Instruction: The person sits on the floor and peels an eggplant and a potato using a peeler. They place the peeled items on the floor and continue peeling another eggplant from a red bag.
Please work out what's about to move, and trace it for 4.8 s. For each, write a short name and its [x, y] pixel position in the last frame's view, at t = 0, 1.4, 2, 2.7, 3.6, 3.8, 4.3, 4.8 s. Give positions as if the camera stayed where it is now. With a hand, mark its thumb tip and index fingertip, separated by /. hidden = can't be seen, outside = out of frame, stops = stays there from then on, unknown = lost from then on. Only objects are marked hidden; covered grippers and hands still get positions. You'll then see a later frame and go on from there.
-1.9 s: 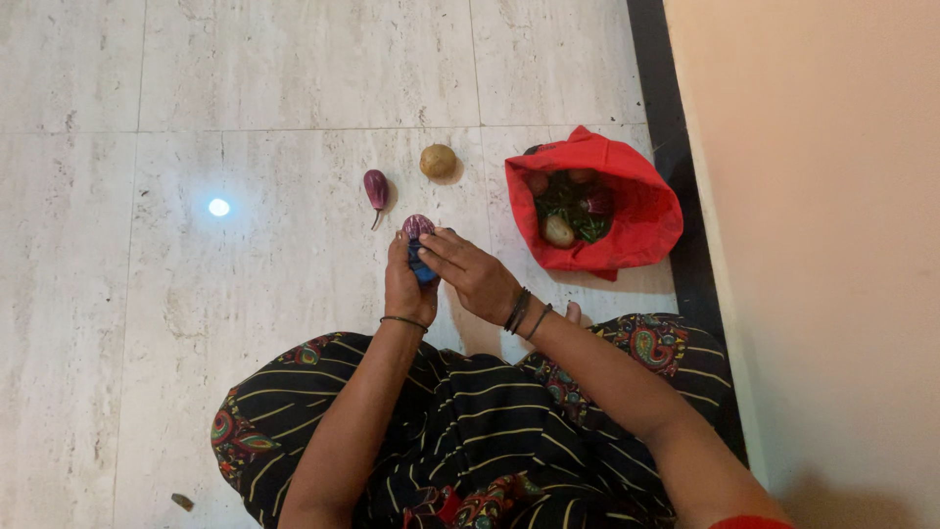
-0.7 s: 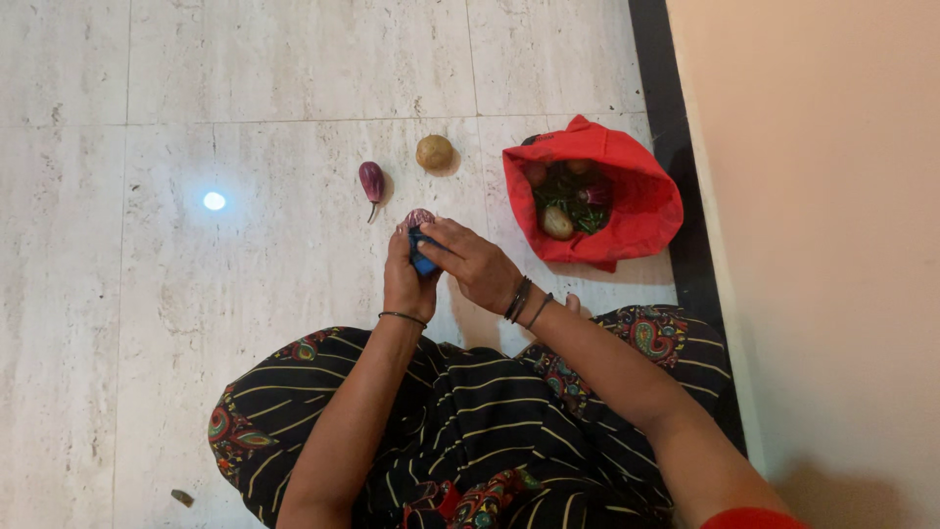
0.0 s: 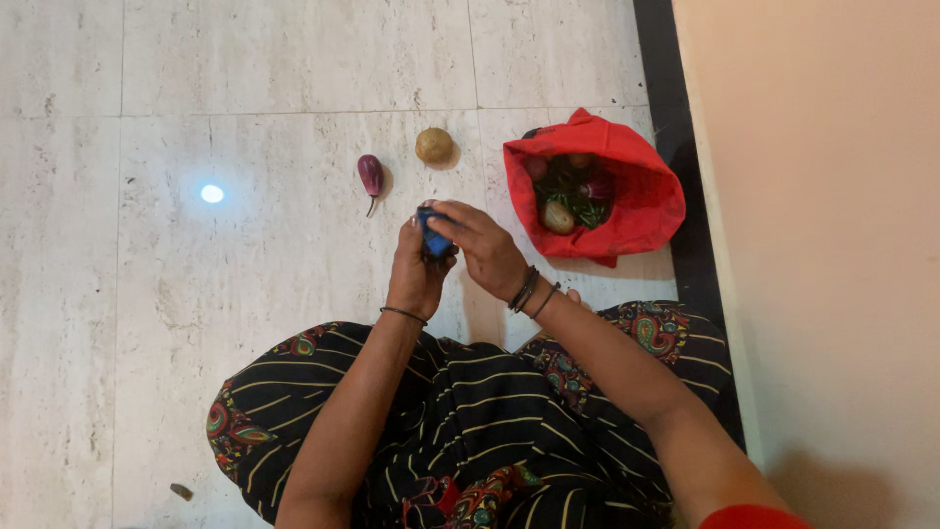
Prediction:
large striped purple eggplant: [433, 232] [458, 235] [455, 230] [453, 228] [425, 220] [453, 230] [447, 234] [422, 215]
small blue cloth: [433, 234] [460, 200] [457, 199] [459, 194] [422, 233] [456, 195] [439, 212] [420, 238]
left hand: [412, 218]/[433, 211] [437, 221]/[454, 213] [433, 217]/[453, 212] [424, 214]/[453, 217] [399, 212]/[436, 213] [424, 215]/[455, 220] [424, 214]/[441, 195] [396, 216]/[429, 213]
right hand: [464, 237]/[434, 220] [476, 211]/[461, 188] [471, 209]/[459, 189] [472, 207]/[460, 185] [453, 243]/[424, 223] [472, 211]/[458, 187] [464, 225]/[443, 205] [453, 242]/[426, 226]

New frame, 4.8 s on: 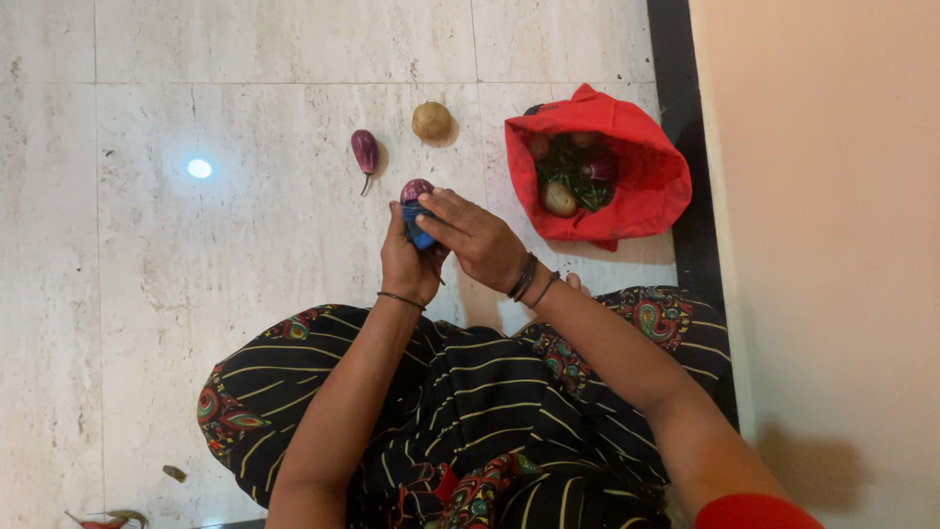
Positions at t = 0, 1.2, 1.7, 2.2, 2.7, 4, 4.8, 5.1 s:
large striped purple eggplant: [419, 203] [420, 201] [419, 199] [455, 215] [448, 215] [406, 201] [410, 206] [439, 224]
small blue cloth: [417, 226] [418, 228] [417, 228] [458, 185] [452, 182] [410, 225] [438, 207] [454, 198]
left hand: [392, 204]/[426, 201] [393, 203]/[425, 201] [392, 202]/[426, 194] [448, 209]/[454, 195] [450, 211]/[443, 192] [385, 196]/[405, 195] [384, 193]/[401, 190] [415, 206]/[441, 207]
right hand: [450, 231]/[423, 214] [450, 233]/[420, 217] [451, 230]/[420, 220] [476, 191]/[458, 179] [473, 182]/[453, 178] [439, 237]/[416, 213] [456, 217]/[443, 193] [470, 214]/[457, 181]

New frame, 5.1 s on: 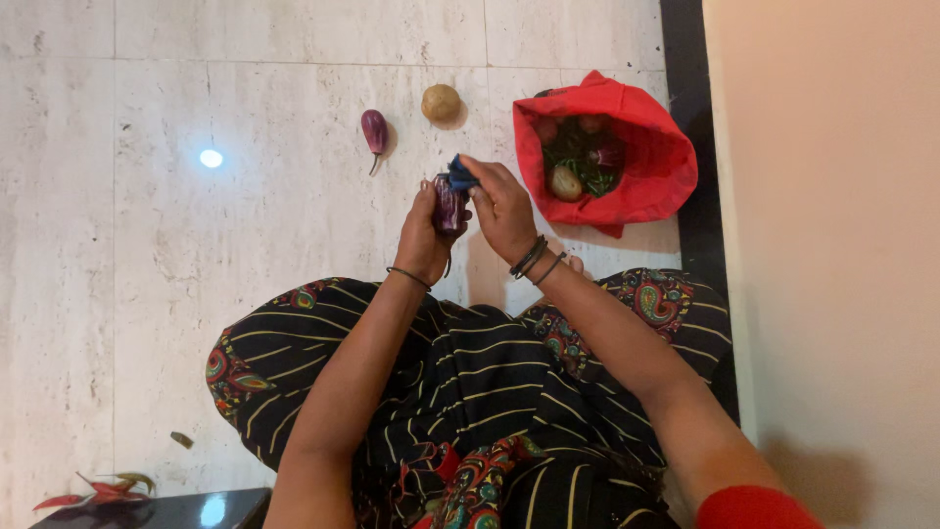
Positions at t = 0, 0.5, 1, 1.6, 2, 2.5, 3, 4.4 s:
large striped purple eggplant: [446, 203] [413, 220] [424, 207] [352, 123] [364, 115] [359, 130] stops
small blue cloth: [461, 173] [453, 237] [451, 233] [616, 199] [597, 166] [604, 142] [552, 167] [479, 184]
pale oval potato: [566, 182] [566, 182] [566, 182] [566, 182] [566, 182] [566, 182] hidden [471, 201]
left hand: [423, 183]/[449, 185] [407, 202]/[409, 195] [410, 195]/[410, 190] [382, 132]/[369, 107] [388, 148]/[382, 104] [432, 166]/[417, 118] [478, 229]/[465, 197] [451, 184]/[466, 181]
right hand: [477, 190]/[464, 157] [467, 240]/[454, 221] [460, 235]/[453, 216] [624, 201]/[626, 181] [616, 165]/[602, 142] [615, 136]/[607, 116] [556, 182]/[554, 165] [485, 203]/[466, 174]

